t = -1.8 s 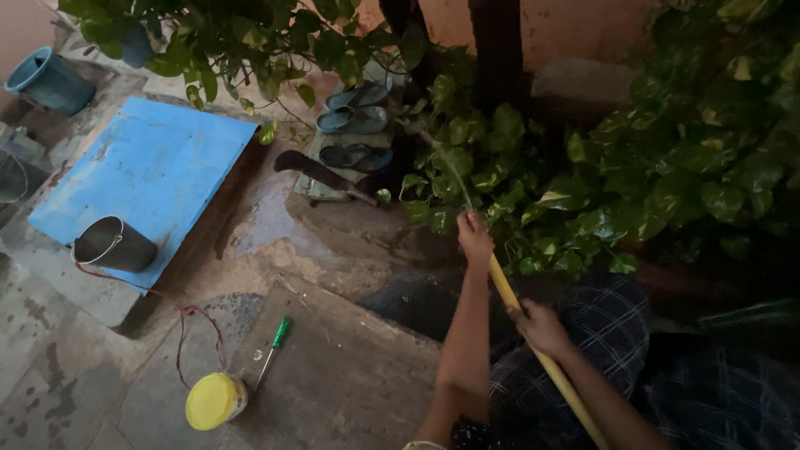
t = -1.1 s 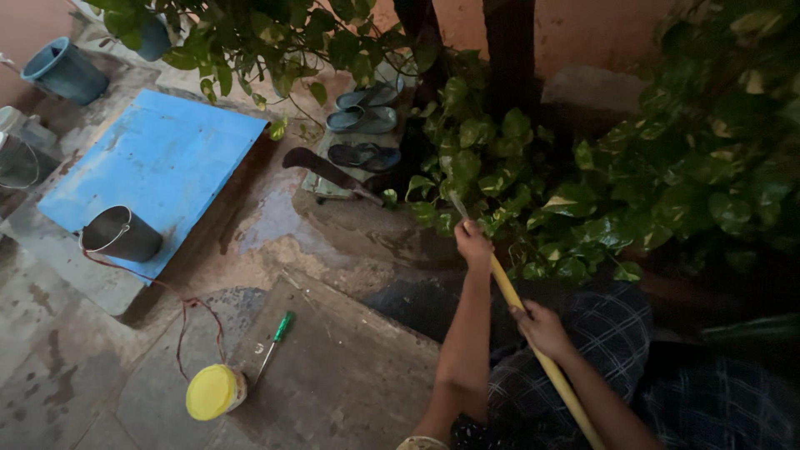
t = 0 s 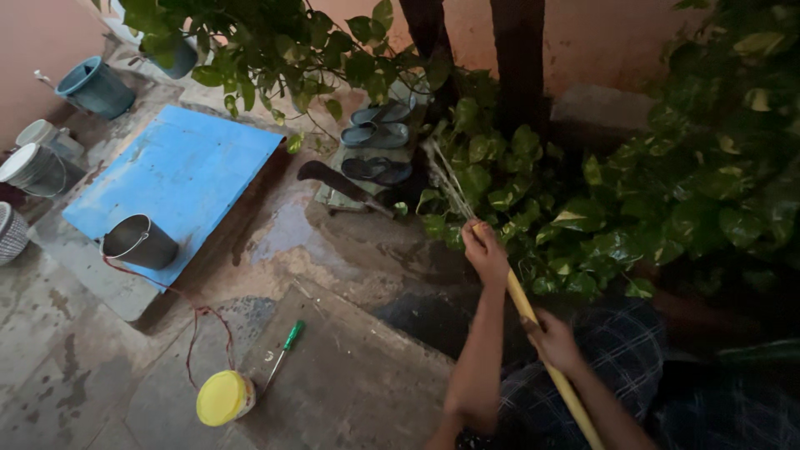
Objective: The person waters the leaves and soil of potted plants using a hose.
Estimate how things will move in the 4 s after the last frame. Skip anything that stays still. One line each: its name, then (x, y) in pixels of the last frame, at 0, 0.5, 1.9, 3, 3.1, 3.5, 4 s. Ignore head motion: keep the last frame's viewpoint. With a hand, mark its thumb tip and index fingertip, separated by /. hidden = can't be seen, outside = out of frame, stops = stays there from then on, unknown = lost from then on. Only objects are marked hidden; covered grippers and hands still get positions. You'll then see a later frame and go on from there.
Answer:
yellow garden hose: (526, 312) (532, 311) (532, 310) (557, 366) (558, 367) (557, 367) (577, 359)
left hand: (484, 227)/(482, 221) (492, 216)/(489, 215) (504, 212)/(501, 205) (568, 208)/(567, 200) (576, 212)/(576, 203) (592, 215)/(589, 205) (572, 250)/(565, 230)
right hand: (521, 315)/(521, 314) (527, 315)/(528, 318) (527, 313)/(527, 322) (543, 310)/(537, 313) (544, 308)/(540, 319) (546, 310)/(540, 321) (572, 297)/(566, 307)

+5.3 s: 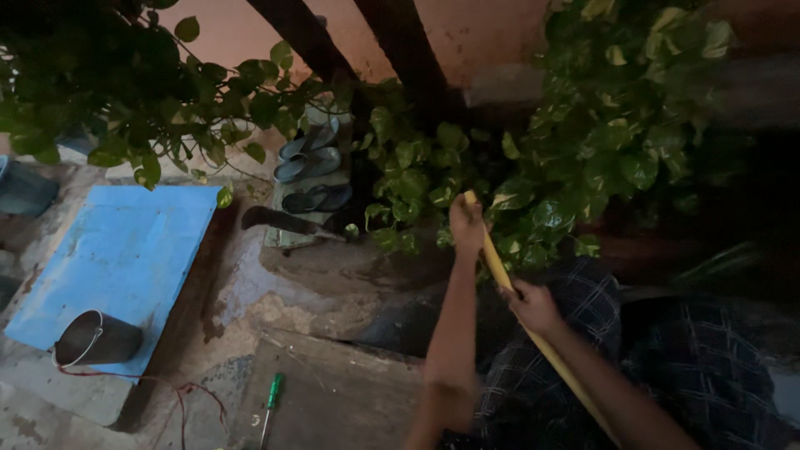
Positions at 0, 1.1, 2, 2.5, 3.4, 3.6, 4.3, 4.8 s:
yellow garden hose: (504, 283) (497, 293) stops
left hand: (479, 200)/(469, 189) (435, 222)/(425, 217) (452, 217)/(444, 209) (441, 223)/(437, 214) (486, 213)/(477, 200) (455, 218)/(449, 213) (463, 224)/(454, 216) (497, 208)/(491, 195)
right hand: (503, 291)/(503, 282) (494, 300)/(491, 288) (493, 300)/(496, 292) (495, 303)/(496, 291) (498, 300)/(498, 291) (495, 300)/(497, 292) (495, 304)/(500, 306) (497, 302)/(498, 294)

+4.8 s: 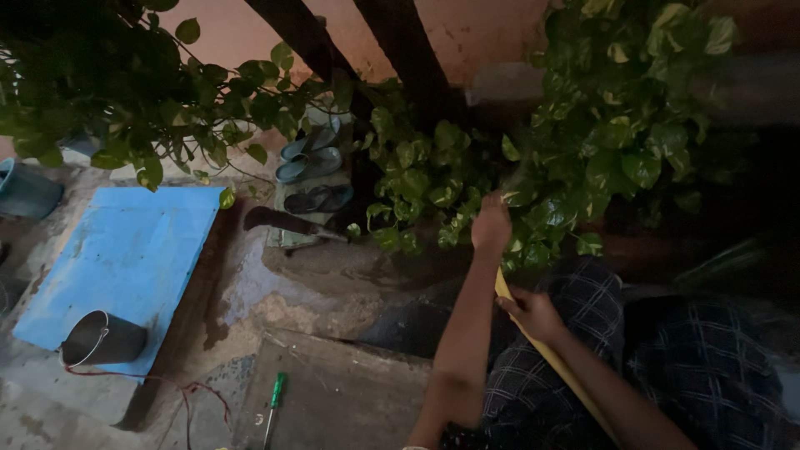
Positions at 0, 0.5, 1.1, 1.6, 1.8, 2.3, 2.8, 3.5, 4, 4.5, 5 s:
yellow garden hose: (505, 294) (503, 292) (503, 293) (500, 294) (498, 298) (506, 297) (502, 297) (503, 297) (534, 346) stops
left hand: (502, 207)/(495, 195) (451, 219)/(441, 210) (448, 219)/(438, 210) (446, 223)/(439, 216) (425, 239)/(415, 232) (433, 244)/(423, 236) (447, 224)/(441, 215) (463, 209)/(455, 197) (527, 223)/(522, 198) (511, 225)/(508, 197) (521, 215)/(520, 193)
right hand: (501, 301)/(502, 293) (500, 299)/(502, 287) (501, 300)/(502, 298) (498, 302)/(498, 295) (499, 305)/(498, 293) (501, 302)/(504, 290) (502, 304)/(505, 290) (500, 304)/(502, 292) (503, 310)/(506, 311) (500, 308)/(500, 304) (497, 306)/(499, 300)

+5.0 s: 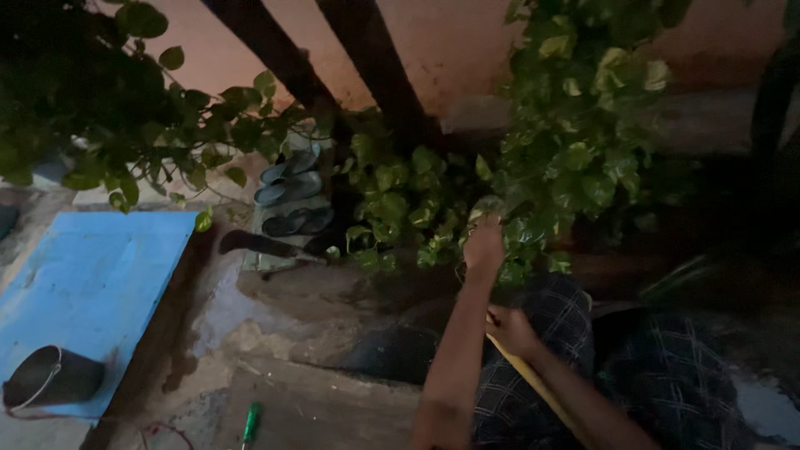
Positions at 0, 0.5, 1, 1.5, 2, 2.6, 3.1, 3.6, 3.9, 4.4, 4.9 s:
yellow garden hose: (510, 356) (510, 356) (507, 357) (511, 359) (509, 356) (478, 319) (481, 314) stops
left hand: (495, 230)/(493, 209) (480, 226)/(475, 210) (482, 222)/(480, 211) (491, 235)/(492, 214) (445, 241)/(435, 230) (423, 245)/(413, 237) (434, 235)/(423, 226) (416, 247)/(406, 242) (424, 238)/(415, 229) (417, 246)/(406, 240) (419, 238)/(412, 234)

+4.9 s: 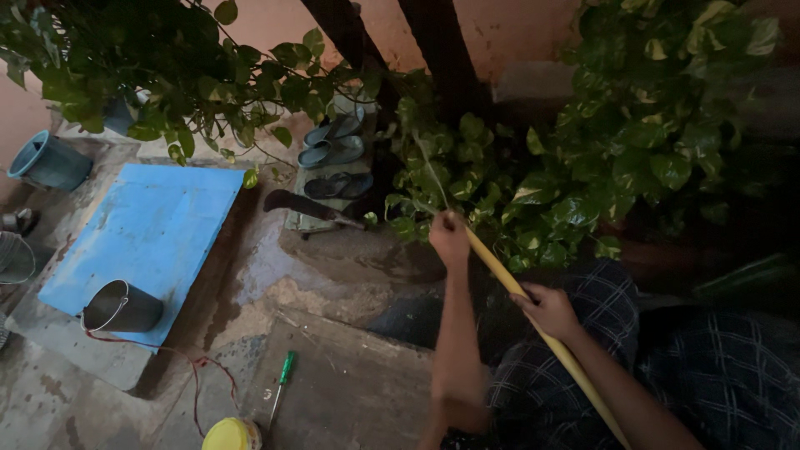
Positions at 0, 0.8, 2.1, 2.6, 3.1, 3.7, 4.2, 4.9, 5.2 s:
yellow garden hose: (519, 294) (521, 294) (506, 300) (519, 333) (522, 335) (520, 337) (518, 326) (507, 322) (500, 323)
left hand: (456, 215)/(449, 211) (449, 211)/(466, 220) (443, 220)/(459, 233) (443, 236)/(459, 244) (448, 231)/(463, 240) (438, 245)/(454, 252) (449, 223)/(464, 231) (432, 238)/(448, 245) (437, 234)/(451, 243)
right hand: (513, 298)/(516, 286) (517, 300)/(518, 287) (506, 307)/(509, 299) (502, 298)/(499, 304) (503, 298)/(502, 297) (507, 295)/(505, 296) (507, 293)/(502, 290) (512, 294)/(506, 297) (512, 297)/(506, 296)

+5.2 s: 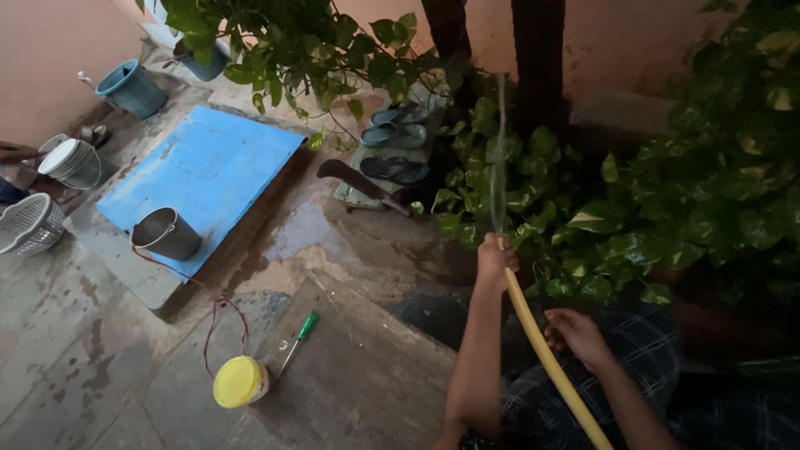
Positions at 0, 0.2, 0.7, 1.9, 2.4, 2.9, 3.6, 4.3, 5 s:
left hand: (491, 234)/(504, 246) (482, 239)/(493, 248) (487, 235)/(497, 243) (483, 230)/(495, 244) (480, 232)/(497, 242) (487, 225)/(501, 234) (478, 231)/(496, 241) (470, 238)/(487, 244) (454, 255)/(466, 261)

